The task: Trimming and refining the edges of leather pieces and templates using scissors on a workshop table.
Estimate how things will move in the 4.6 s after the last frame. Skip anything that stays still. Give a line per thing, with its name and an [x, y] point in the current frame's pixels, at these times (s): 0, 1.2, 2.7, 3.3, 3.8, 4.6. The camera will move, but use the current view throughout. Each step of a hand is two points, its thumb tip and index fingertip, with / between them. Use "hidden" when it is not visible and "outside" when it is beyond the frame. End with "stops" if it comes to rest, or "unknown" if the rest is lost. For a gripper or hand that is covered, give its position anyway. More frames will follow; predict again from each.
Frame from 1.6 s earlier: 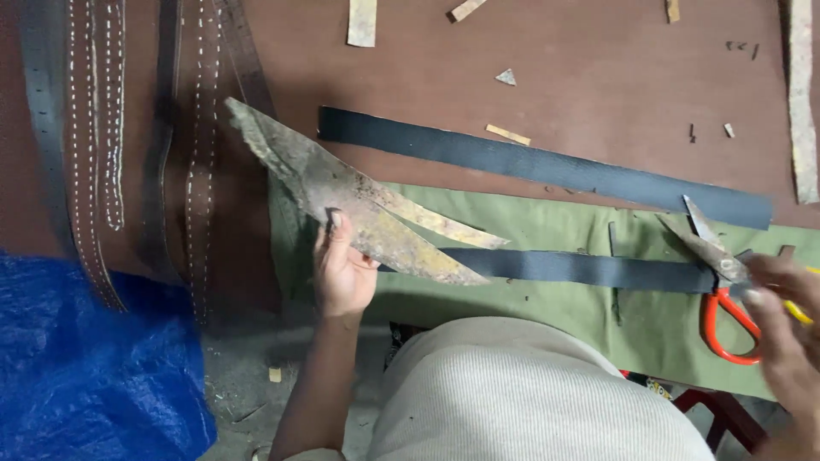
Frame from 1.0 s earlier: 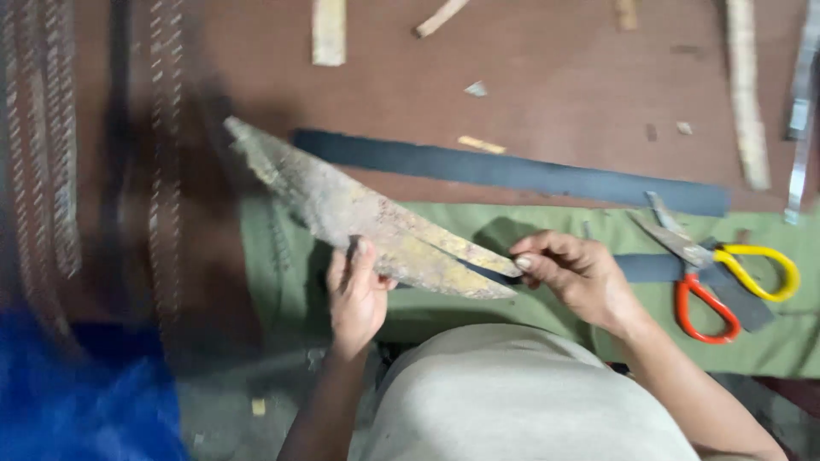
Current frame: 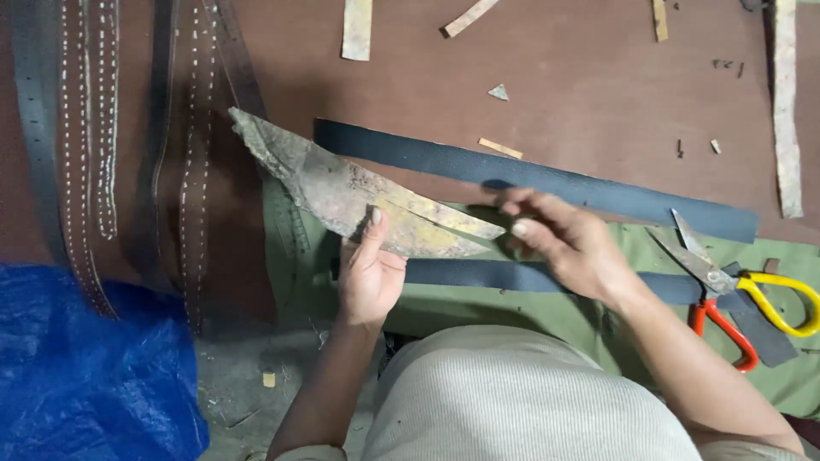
large curved mottled hide piece: [348, 195] [294, 155] [286, 139] stops
long narrow mottled hide strip: [785, 109] hidden hidden [787, 137] [617, 198] [631, 195]
left hand: [372, 224]/[374, 215] [318, 187]/[243, 175] [353, 164]/[354, 139] [344, 161]/[345, 137] [341, 161]/[345, 138] [341, 156]/[336, 134]
right hand: [512, 229]/[505, 202] [432, 159]/[432, 151] unknown

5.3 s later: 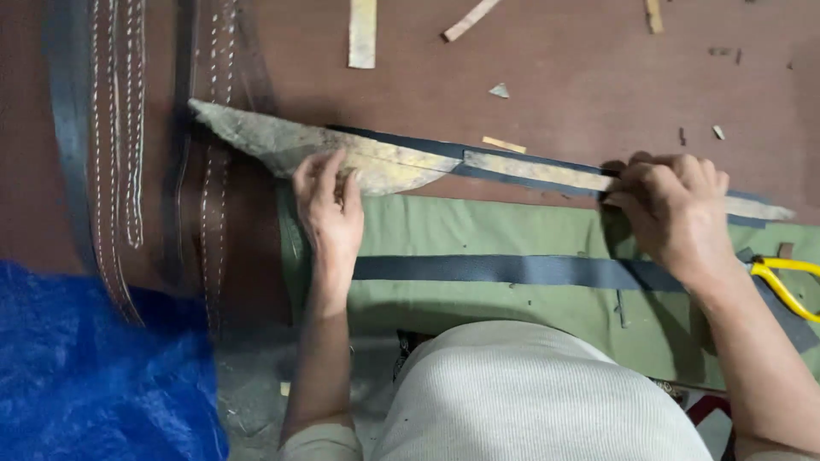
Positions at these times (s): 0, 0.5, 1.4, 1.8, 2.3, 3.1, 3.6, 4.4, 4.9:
large curved mottled hide piece: [305, 145] [321, 155] [270, 101] [462, 135] [579, 224] [584, 173] [558, 152] [528, 148] [564, 189]
scissors with red and yellow handles: [762, 269] [762, 269] [762, 269] [747, 303] [697, 232] [693, 229] [687, 215] [586, 282] [591, 314]
long narrow mottled hide strip: [615, 184] [739, 149] stops
left hand: [349, 171]/[343, 154] [297, 163]/[255, 161] [226, 107]/[213, 78] [486, 62]/[478, 52] [616, 178]/[607, 169] [526, 234]/[550, 241] [518, 198]/[533, 213] [495, 203]/[529, 207] [511, 238]/[544, 246]
right hand: [615, 196]/[625, 180] [797, 258]/[789, 253] [744, 339]/[774, 288] [757, 362]/[788, 304] [622, 268]/[642, 247] [630, 208]/[636, 185] [628, 237]/[626, 232] [587, 320]/[556, 258] [656, 368]/[531, 302]

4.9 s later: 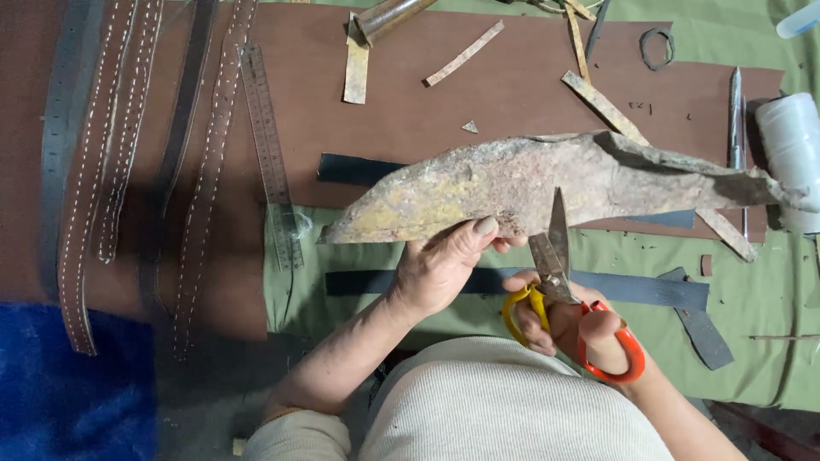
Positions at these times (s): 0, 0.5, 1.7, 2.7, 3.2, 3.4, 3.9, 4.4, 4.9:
large curved mottled hide piece: [525, 183] [514, 171] [505, 167] [492, 168] [485, 169] [487, 174] [485, 174] [486, 173] [475, 185]
scissors with red and yellow handles: [555, 284] [542, 270] [535, 265] [526, 265] [524, 263] [524, 262] [520, 261] stops
left hand: [485, 227]/[512, 233] [500, 243]/[502, 217] [502, 238]/[503, 211] [496, 215]/[503, 225] [486, 204]/[497, 220] [491, 212]/[499, 231] [493, 207]/[502, 220] [493, 216]/[498, 217] [477, 215]/[492, 217]
right hand: [609, 316]/[504, 285] [572, 316]/[510, 256] [551, 304]/[503, 250] [503, 290]/[500, 276] [507, 289]/[501, 268] [514, 286]/[501, 259] [499, 281]/[495, 266] [499, 279]/[494, 268] [520, 277]/[492, 274]

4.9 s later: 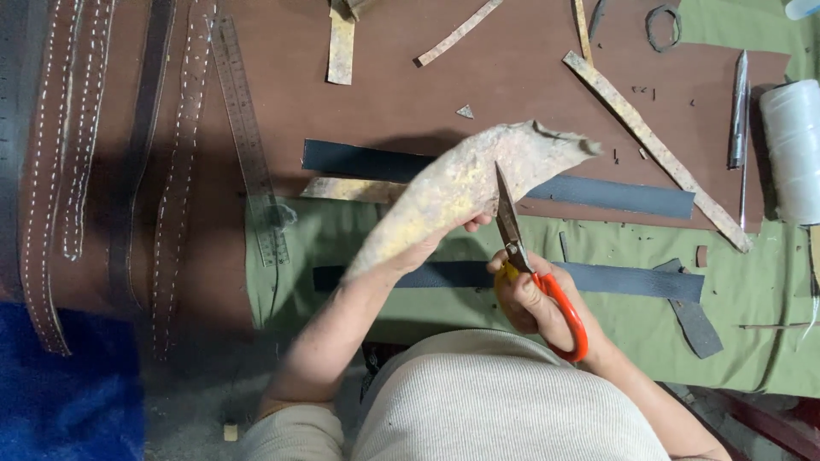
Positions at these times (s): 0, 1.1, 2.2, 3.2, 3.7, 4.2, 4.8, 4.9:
large curved mottled hide piece: [471, 174] [485, 166] [510, 220] [536, 167] [592, 119] [572, 144] [547, 173] [556, 182]
scissors with red and yellow handles: [516, 254] [528, 247] [670, 227] [607, 227] [663, 127] [623, 158] [595, 189] [612, 194]
left hand: [474, 207]/[489, 209] [469, 211]/[490, 204] [492, 241]/[494, 240] [495, 164]/[495, 182] [539, 106]/[532, 123] [543, 95]/[522, 137] [526, 125]/[515, 159] [529, 144]/[511, 178]
right hand: [520, 274]/[490, 270] [559, 286]/[503, 242] [604, 257]/[643, 194] [555, 223]/[597, 195] [581, 153]/[595, 121] [558, 180]/[603, 122] [541, 212]/[564, 175] [547, 223]/[567, 184]

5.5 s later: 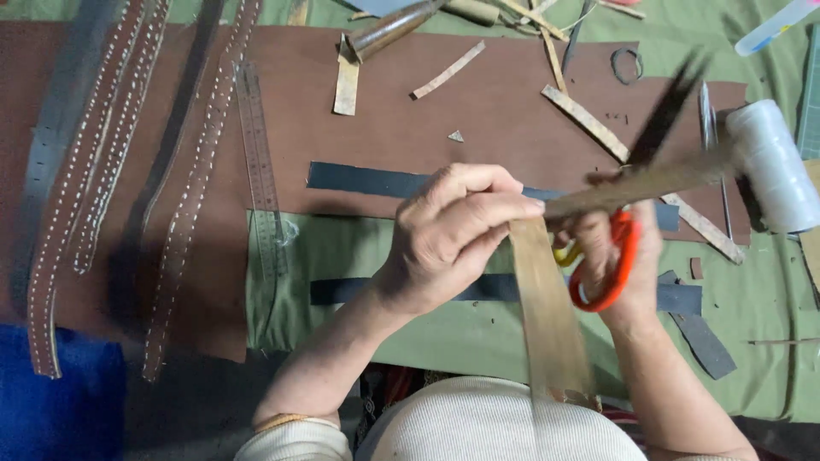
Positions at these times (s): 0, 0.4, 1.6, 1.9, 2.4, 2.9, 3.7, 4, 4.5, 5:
large curved mottled hide piece: [545, 262] [486, 169] [489, 167] [508, 175] [514, 169] [517, 170] [521, 165] [504, 164] [503, 168] [495, 180]
scissors with red and yellow handles: [624, 192] [630, 242] [519, 278] [523, 268] [524, 274] [526, 276] [524, 272] [516, 271] [511, 271] [554, 267]
short mottled hide strip: hidden hidden hidden hidden hidden hidden hidden hidden [421, 263] [432, 214]
left hand: [515, 199]/[533, 199] [467, 194]/[486, 190] [477, 220]/[465, 197] [494, 234]/[481, 215] [501, 237]/[484, 215] [504, 237]/[488, 214] [503, 250]/[494, 229] [482, 235]/[475, 211] [485, 177]/[480, 183] [493, 170]/[465, 144]
right hand: [587, 214]/[596, 189] [643, 263]/[594, 243] [540, 285]/[498, 303] [535, 277]/[490, 254] [519, 286]/[502, 278] [507, 290]/[497, 287] [521, 292]/[491, 279] [530, 292]/[497, 286] [520, 296]/[491, 277] [585, 290]/[523, 275]

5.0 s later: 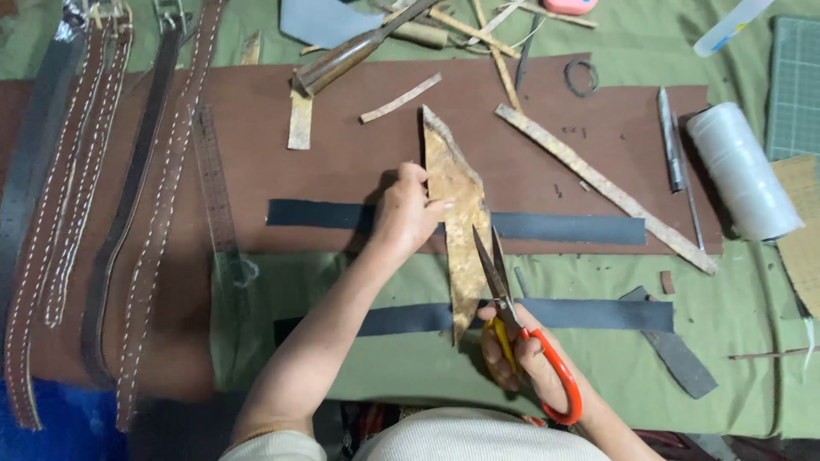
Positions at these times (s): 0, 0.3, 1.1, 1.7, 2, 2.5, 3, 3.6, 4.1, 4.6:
large curved mottled hide piece: [459, 211] [456, 154] [503, 9] stops
scissors with red and yellow handles: [505, 311] [555, 326] [584, 295] [531, 177] [487, 178] [547, 131] [507, 162] [511, 170] [515, 175] [510, 179]
black leather strip with grey underside: [480, 315] [480, 315] [562, 197] [476, 197] stops
short mottled hide strip: [381, 261] [387, 228] [444, 137] [390, 202] [397, 171] [475, 80] [453, 65] [477, 84] [487, 94] [486, 96]
left hand: [451, 204]/[422, 180] [427, 132]/[407, 143] outside/[466, 0] [277, 28]/outside [305, 55]/[384, 5] [455, 57]/[463, 39] [437, 49]/[435, 19] [464, 62]/[468, 35] [468, 74]/[473, 52] [468, 79]/[471, 57]
right hand: [532, 339]/[478, 318] [601, 360]/[514, 326] [594, 338]/[546, 297] [490, 222]/[501, 155] [447, 233]/[454, 183] [486, 176]/[511, 126] [469, 212]/[498, 130] [465, 213]/[506, 129] [458, 214]/[504, 129] [461, 222]/[505, 142]

